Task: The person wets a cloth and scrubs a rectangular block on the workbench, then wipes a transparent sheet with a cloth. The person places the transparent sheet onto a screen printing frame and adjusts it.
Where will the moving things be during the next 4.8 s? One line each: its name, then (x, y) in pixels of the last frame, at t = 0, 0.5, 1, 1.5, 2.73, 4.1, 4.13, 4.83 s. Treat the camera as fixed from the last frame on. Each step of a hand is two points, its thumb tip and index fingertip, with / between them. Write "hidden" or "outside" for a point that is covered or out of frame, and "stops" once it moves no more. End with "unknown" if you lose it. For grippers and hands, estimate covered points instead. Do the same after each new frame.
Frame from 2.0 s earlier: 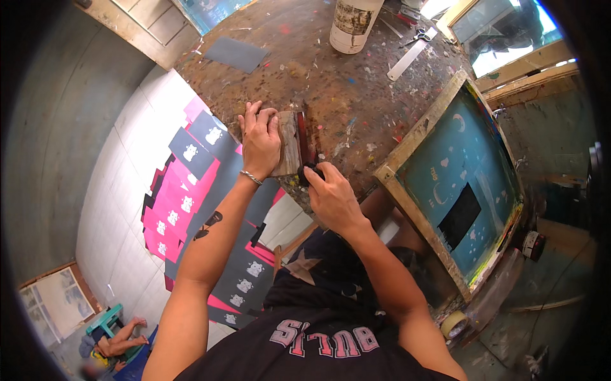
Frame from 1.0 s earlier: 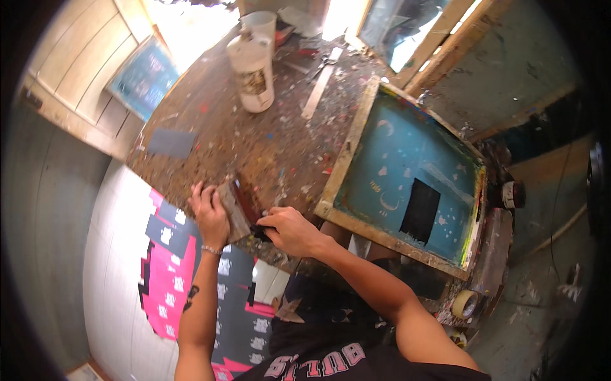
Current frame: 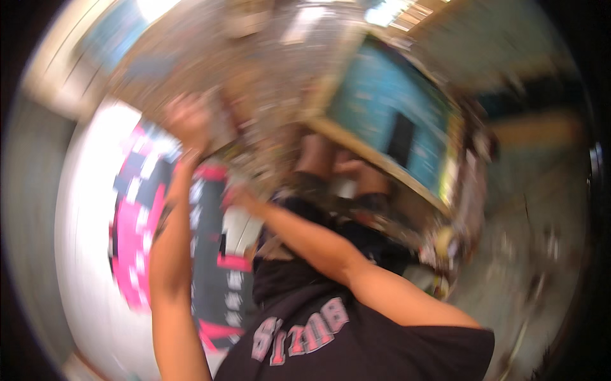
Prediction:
wooden squeegee with red blade: (222, 119) (171, 118) (150, 116) (207, 132) (207, 132) (207, 132) (207, 132) (204, 119)
bundle of pink and leopard-print rags: hidden hidden hidden hidden (410, 272) (311, 195) (308, 194) (273, 107)
left hand: (201, 107)/(199, 99) (166, 100)/(161, 95) (144, 95)/(134, 90) (74, 114)/(139, 80) (330, 167)/(366, 185) (288, 172)/(315, 168) (277, 174)/(306, 168) (211, 153)/(179, 94)
right hand: (219, 195)/(218, 192) (367, 265)/(354, 263) (363, 241)/(362, 240) (362, 235)/(361, 236) (425, 278)/(426, 274) (311, 218)/(312, 200) (306, 214)/(309, 201) (267, 84)/(276, 103)

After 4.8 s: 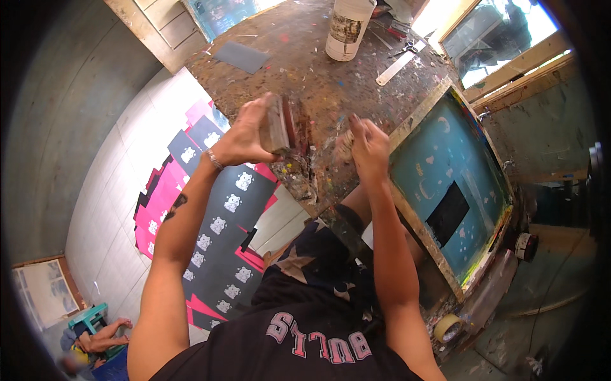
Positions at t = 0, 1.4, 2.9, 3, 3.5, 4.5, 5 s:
wooden squeegee with red blade: (281, 125) (242, 181) (304, 172) (303, 173) (306, 177) (309, 177) (310, 173)
bundle of pink and leopard-print rags: (347, 141) (307, 174) (340, 149) (320, 133) (321, 162) (321, 199) (343, 176)
left hand: (276, 158)/(266, 91) (219, 198)/(239, 159) (295, 202)/(292, 140) (296, 203)/(296, 140) (301, 210)/(297, 149) (298, 208)/(296, 146) (302, 205)/(295, 141)
right hand: (350, 117)/(352, 138) (318, 198)/(307, 181) (342, 143)/(342, 138) (322, 131)/(324, 125) (319, 175)/(315, 164) (320, 214)/(316, 205) (344, 168)/(341, 160)

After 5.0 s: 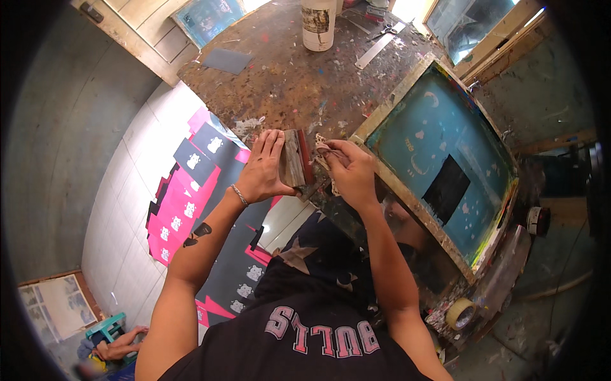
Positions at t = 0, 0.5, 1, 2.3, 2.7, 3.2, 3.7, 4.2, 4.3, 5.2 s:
wooden squeegee with red blade: (293, 158) (291, 161) (283, 146) (277, 150) (276, 151) (285, 142) stops
bundle of pink and leopard-print rags: (327, 158) (309, 160) (336, 190) hidden (292, 188) (326, 173) (346, 102) (338, 89) stops
small pink cloth: hidden hidden hidden hidden hidden hidden (366, 87) (358, 46) (353, 46) (338, 69)
left hand: (294, 193)/(280, 132) (296, 194)/(281, 135) (284, 173)/(278, 134) (269, 144)/(272, 126) (266, 131)/(263, 113) (317, 155)/(320, 142) (334, 96)/(333, 86) (343, 68)/(343, 67) (337, 69)/(337, 71) (334, 64)/(340, 67)
right hand: (326, 150)/(323, 143) (307, 174)/(303, 167) (338, 190)/(334, 177) (287, 171)/(289, 168) (300, 204)/(298, 201) (335, 149)/(332, 143) (374, 62)/(370, 64) (370, 22)/(360, 21) (373, 23)/(365, 22) (347, 71)/(346, 60)

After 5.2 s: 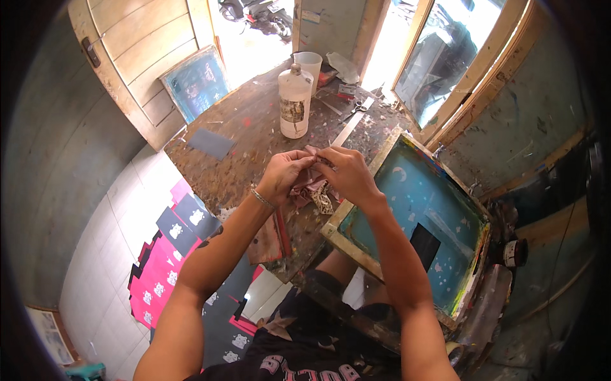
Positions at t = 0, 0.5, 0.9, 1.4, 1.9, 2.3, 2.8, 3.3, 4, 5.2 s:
small pink cloth: (314, 161) (332, 142) (336, 124) (300, 147) (299, 158) (310, 145) (305, 172) (280, 205) (281, 213) (280, 214)
white plastic bottle with label: (294, 104) (292, 102) (293, 114) (247, 153) (243, 155) (265, 133) (265, 124) (266, 137) stops
left hand: (310, 156)/(316, 157) (308, 107)/(282, 86) (291, 137)/(281, 96) (258, 168)/(262, 128) (251, 170)/(263, 134) (268, 156)/(256, 117) (282, 125)/(257, 109) (267, 230)/(257, 206) (268, 234)/(261, 211) (263, 233)/(261, 213)
right hand: (322, 164)/(321, 152) (340, 140)/(336, 137) (341, 117)/(336, 114) (305, 151)/(300, 143) (302, 161)/(298, 153) (318, 149)/(310, 139) (311, 174)/(305, 167) (288, 213)/(282, 206) (287, 223)/(281, 211) (285, 217)/(284, 212)

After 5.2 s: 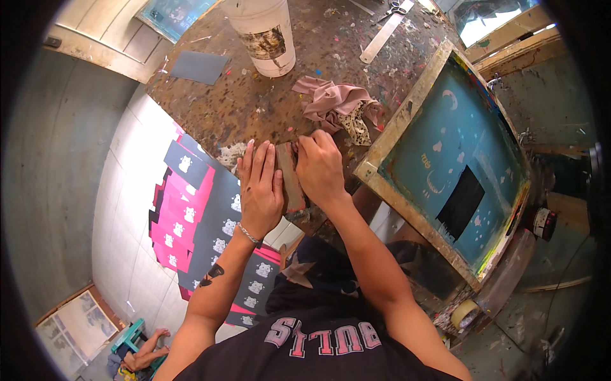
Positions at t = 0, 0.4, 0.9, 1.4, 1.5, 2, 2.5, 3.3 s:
small pink cloth: (297, 146) (316, 197) (302, 167) (305, 181) (306, 184) (308, 198) (300, 148) (303, 148)
right hand: (304, 149)/(302, 142) (322, 193)/(315, 188) (308, 175)/(303, 161) (312, 183)/(307, 176) (313, 189)/(309, 182) (314, 193)/(311, 186) (307, 158)/(305, 153) (307, 152)/(308, 151)

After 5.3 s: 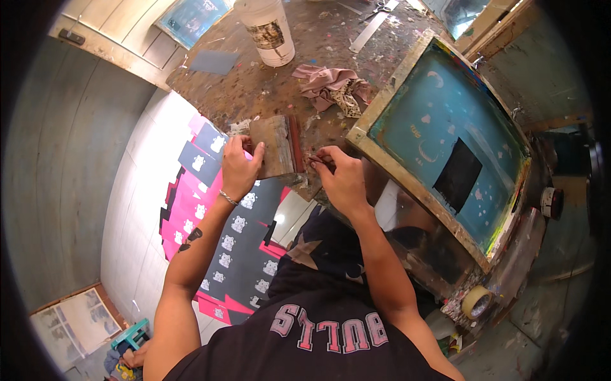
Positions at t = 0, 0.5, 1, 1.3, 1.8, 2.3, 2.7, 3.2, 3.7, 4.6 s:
small pink cloth: (316, 161) (293, 123) (293, 117) (293, 114) (292, 109) (294, 125) (296, 138) hidden hidden (304, 166)
left hand: (259, 143)/(249, 137) (277, 137)/(269, 115) (279, 139)/(270, 117) unknown
right hand: (316, 164)/(319, 157) (298, 124)/(298, 121) (298, 120)/(296, 116) (297, 124)/(296, 121) (299, 116)/(298, 115) (298, 129)/(299, 129) (298, 145)/(299, 144) (297, 140)/(298, 137) (298, 128)/(298, 127) (306, 171)/(306, 165)

